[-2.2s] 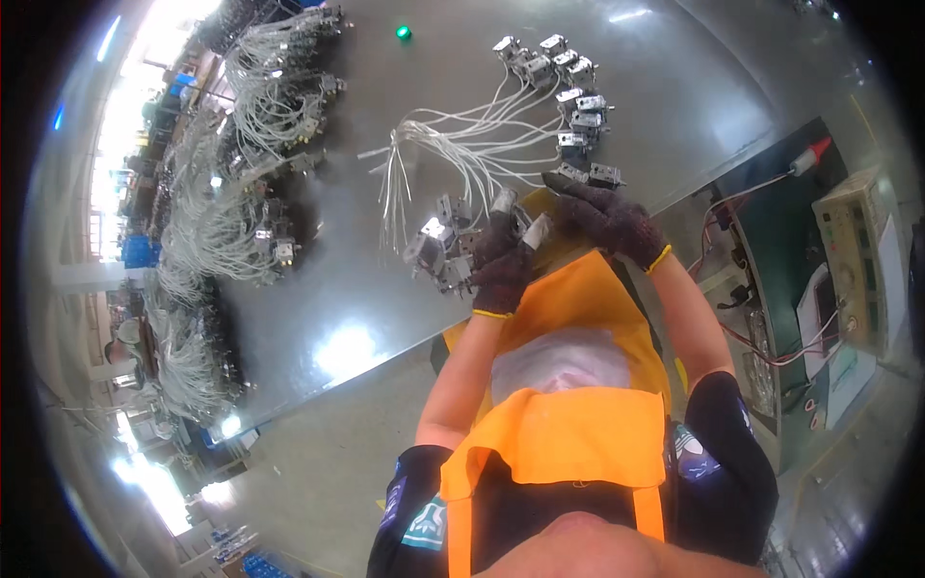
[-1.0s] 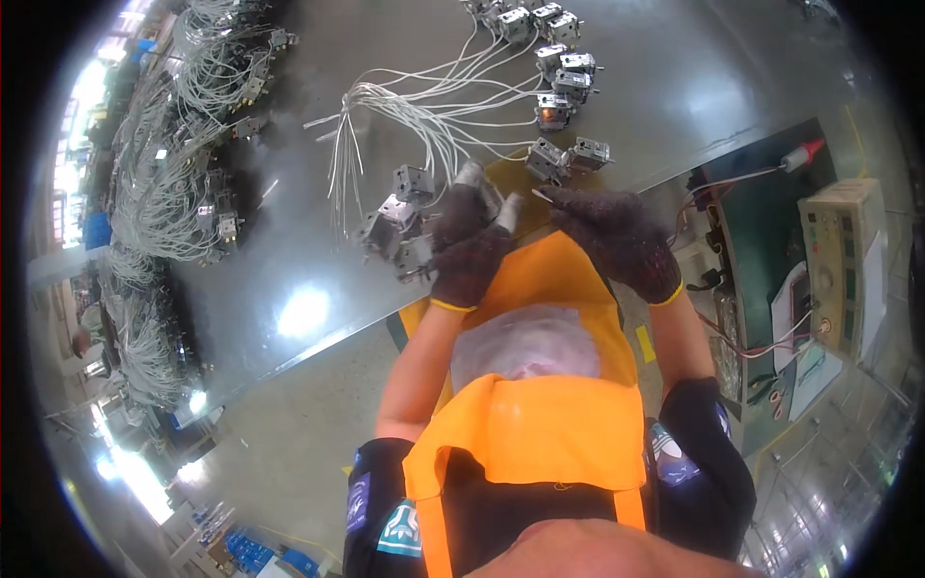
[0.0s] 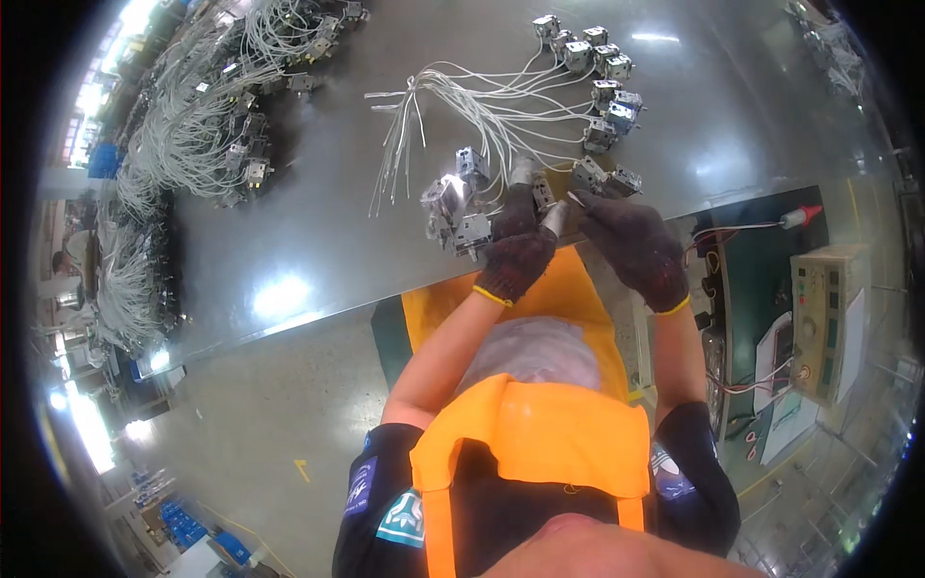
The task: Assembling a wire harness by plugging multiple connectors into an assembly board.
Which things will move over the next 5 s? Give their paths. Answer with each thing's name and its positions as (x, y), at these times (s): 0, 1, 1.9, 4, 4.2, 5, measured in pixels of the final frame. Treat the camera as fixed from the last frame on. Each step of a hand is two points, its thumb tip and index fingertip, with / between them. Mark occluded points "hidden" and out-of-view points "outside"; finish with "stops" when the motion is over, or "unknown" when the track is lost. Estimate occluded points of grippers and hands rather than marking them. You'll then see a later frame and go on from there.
tied bundle of white wires with metal connectors: (503, 120) (501, 117) (501, 109) (502, 97) (503, 94) (500, 85)
small yellow-handled screwdriver: (580, 202) (563, 207) (549, 231) hidden hidden hidden
left hand: (561, 211)/(531, 163) (556, 219)/(550, 177) (445, 230)/(480, 197) (562, 225)/(548, 185) (563, 218)/(549, 184) (497, 177)/(491, 122)
right hand: (582, 222)/(575, 197) (565, 223)/(560, 203) (526, 234)/(524, 204) (571, 222)/(564, 207) (571, 225)/(562, 209) (509, 194)/(519, 150)

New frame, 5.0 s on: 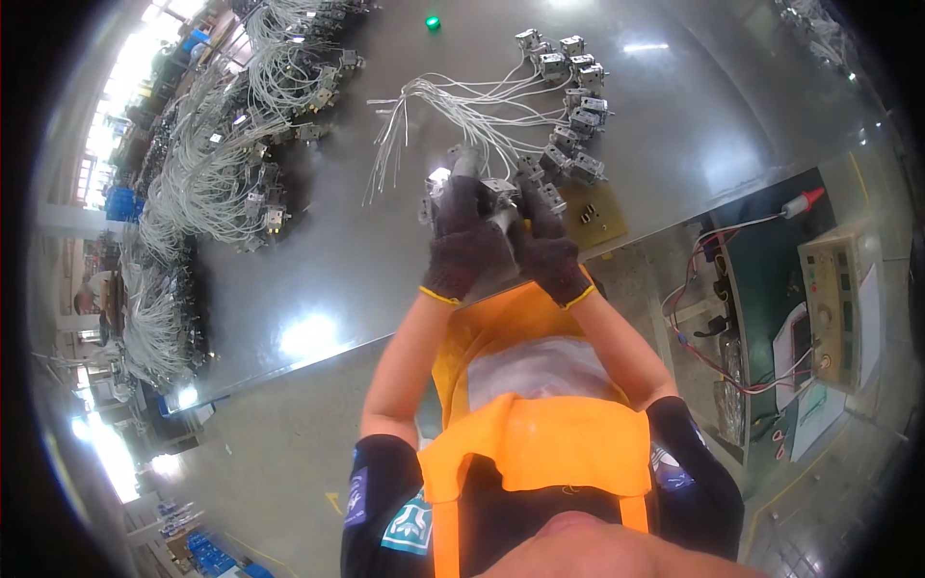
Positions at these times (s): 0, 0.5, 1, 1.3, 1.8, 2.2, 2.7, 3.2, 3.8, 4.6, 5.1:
tied bundle of white wires with metal connectors: (488, 120) (492, 120) (499, 118) (489, 122) (496, 123) (499, 123) (509, 117) (502, 121) (501, 125) (485, 118) (497, 116)
small yellow-handled screwdriver: hidden (573, 187) (564, 212) (557, 230) (559, 252) (561, 269) (572, 222) (563, 221) hidden hidden (506, 279)
left hand: (494, 208)/(482, 157) (522, 224)/(516, 185) (553, 233)/(522, 190) (560, 233)/(537, 194) (567, 231)/(546, 202) (498, 227)/(422, 189) (537, 220)/(523, 184) (528, 227)/(507, 195) (553, 234)/(535, 198) (563, 219)/(552, 200) (508, 163)/(466, 120)
right hand: (509, 223)/(515, 179) (553, 205)/(543, 180) (569, 203)/(560, 183) (558, 243)/(551, 220) (566, 243)/(563, 233) (541, 268)/(541, 257) (554, 226)/(546, 207) (571, 244)/(562, 224) (565, 253)/(558, 230) (560, 238)/(562, 229) (517, 300)/(502, 276)

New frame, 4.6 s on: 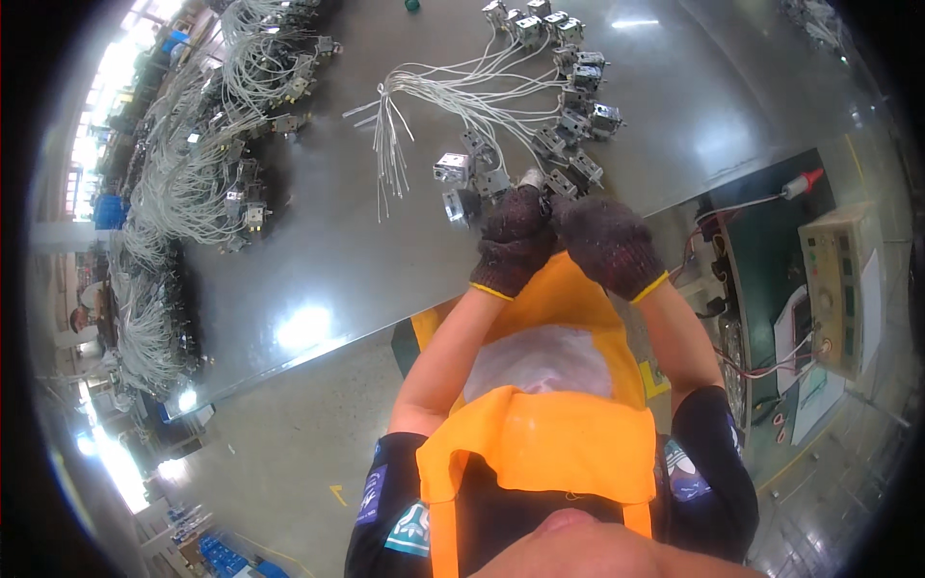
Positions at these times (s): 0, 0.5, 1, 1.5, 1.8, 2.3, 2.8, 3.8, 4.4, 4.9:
tied bundle of white wires with metal connectors: (477, 98) (490, 95) (495, 91) (511, 119) (508, 128) (507, 133) (499, 136) (490, 124) (503, 109) (499, 112)
small yellow-handled screwdriver: hidden (501, 265) hidden hidden hidden hidden hidden (536, 225) (572, 163) (560, 210)
left hand: (560, 203)/(547, 183) (502, 144)/(457, 100) (503, 127)/(466, 110) (514, 205)/(504, 173) (534, 221)/(516, 180) (562, 220)/(538, 181) (558, 231)/(532, 181) (495, 209)/(478, 188) (512, 208)/(503, 178) (555, 211)/(527, 178)
right hand: (558, 222)/(560, 212) (514, 288)/(497, 262) (476, 227)/(473, 208) (598, 193)/(587, 174) (587, 212)/(578, 184) (561, 225)/(554, 201) (558, 227)/(553, 206) (517, 230)/(508, 195) (555, 178)/(546, 150) (569, 223)/(556, 196)

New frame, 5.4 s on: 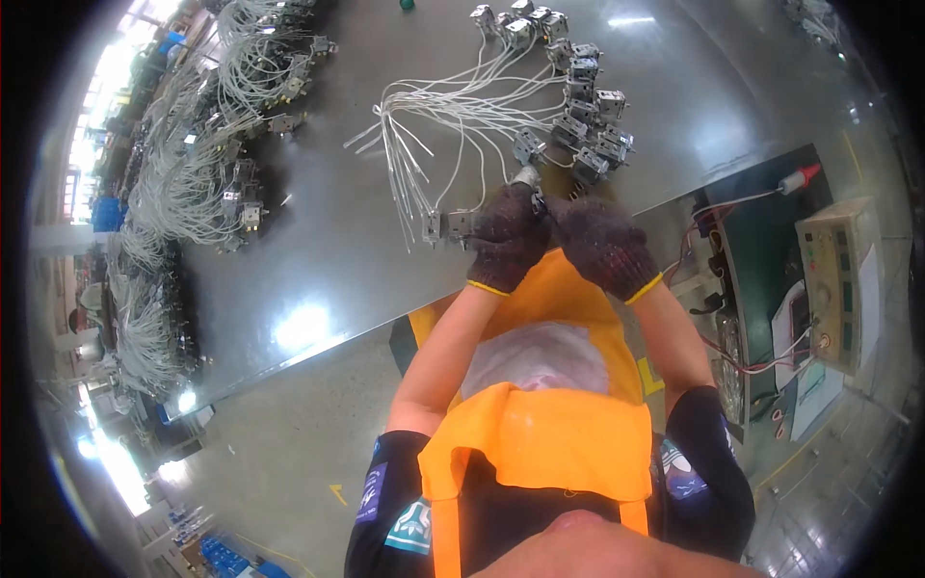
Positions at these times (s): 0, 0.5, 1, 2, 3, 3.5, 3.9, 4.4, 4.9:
small yellow-handled screwdriver: (528, 216) (512, 224) (532, 228) (550, 216) hidden hidden (535, 259) (563, 202) (557, 190)
left hand: (549, 219)/(529, 180) (474, 237)/(459, 188) (510, 216)/(489, 175) (558, 209)/(544, 179) (557, 209)/(544, 185) (562, 204)/(549, 184) (477, 219)/(458, 182) (527, 225)/(503, 186) (534, 210)/(499, 175)
right hand: (559, 226)/(552, 212) (499, 248)/(491, 209) (520, 233)/(513, 204) (552, 230)/(545, 211) (556, 223)/(552, 204) (559, 224)/(561, 218) (526, 259)/(513, 224) (548, 207)/(539, 189) (565, 207)/(554, 186)

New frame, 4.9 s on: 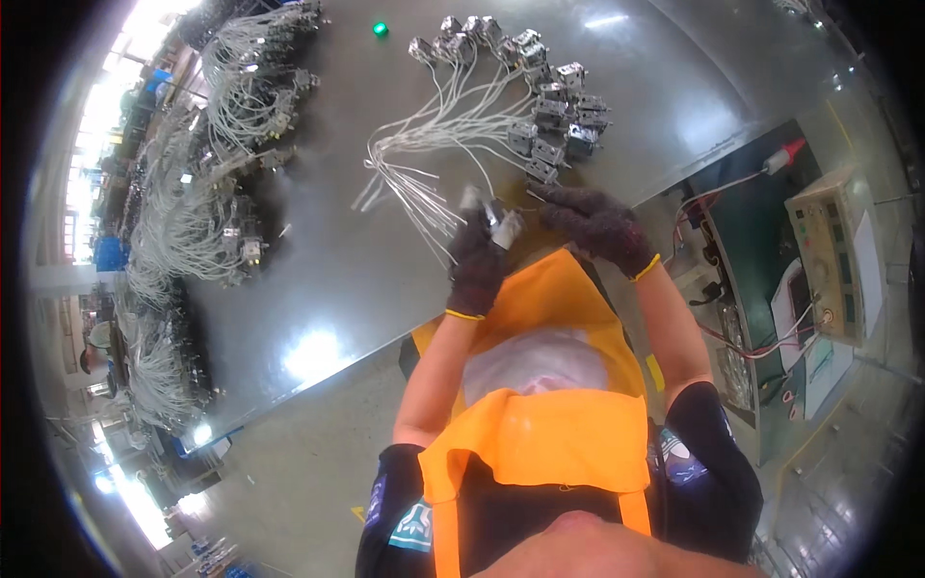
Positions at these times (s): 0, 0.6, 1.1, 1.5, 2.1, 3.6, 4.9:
tied bundle of white wires with metal connectors: (457, 130) (456, 132) (462, 130) (474, 132) (475, 113) (433, 118) (424, 106)
small yellow-handled screwdriver: (542, 199) (544, 213) (546, 225) (677, 556) hidden (752, 207) (752, 207)
left hand: (519, 221)/(483, 191) (536, 216)/(521, 187) (533, 216)/(511, 195) (564, 189)/(483, 138) (477, 103)/(414, 97) (391, 106)/(391, 103) (564, 124)/(531, 98)
right hand: (547, 215)/(536, 196) (547, 232)/(539, 218) (545, 242)/(535, 222) (618, 336)/(607, 293) (650, 308)/(659, 260) (775, 258)/(783, 248) (558, 116)/(556, 98)

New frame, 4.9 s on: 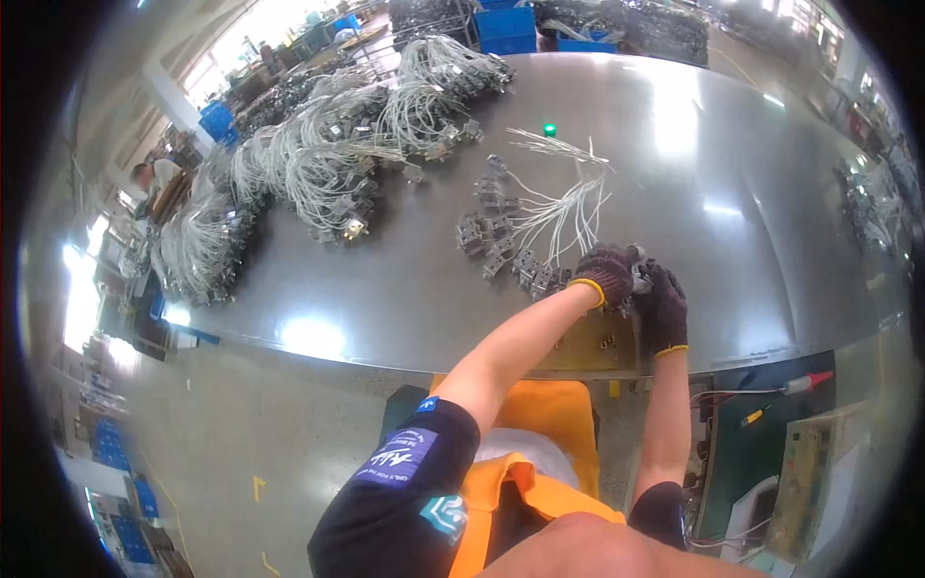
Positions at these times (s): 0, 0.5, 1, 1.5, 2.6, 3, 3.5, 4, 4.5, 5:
tied bundle of white wires with metal connectors: (552, 217) (526, 219) (522, 237) (513, 244) stops
small silver metal tool: hidden hidden (567, 422) (589, 392) (566, 367) (567, 361) (566, 357) (566, 353) (581, 376) (567, 364)
left hand: (643, 290)/(630, 256) (624, 270)/(605, 250) (558, 345)/(564, 312) (546, 353)/(542, 314) (566, 347)/(562, 313) (567, 345)/(562, 315) (576, 348)/(566, 319) (548, 355)/(550, 323) (556, 353)/(551, 314) (572, 347)/(568, 320)
right hand: (642, 280)/(648, 266) (562, 327)/(560, 310) (568, 424)/(569, 411) (594, 400)/(591, 390) (564, 377)/(567, 362) (565, 372)/(563, 361) (557, 373)/(555, 364) (572, 373)/(567, 363) (581, 384)/(582, 370) (558, 376)/(560, 361)

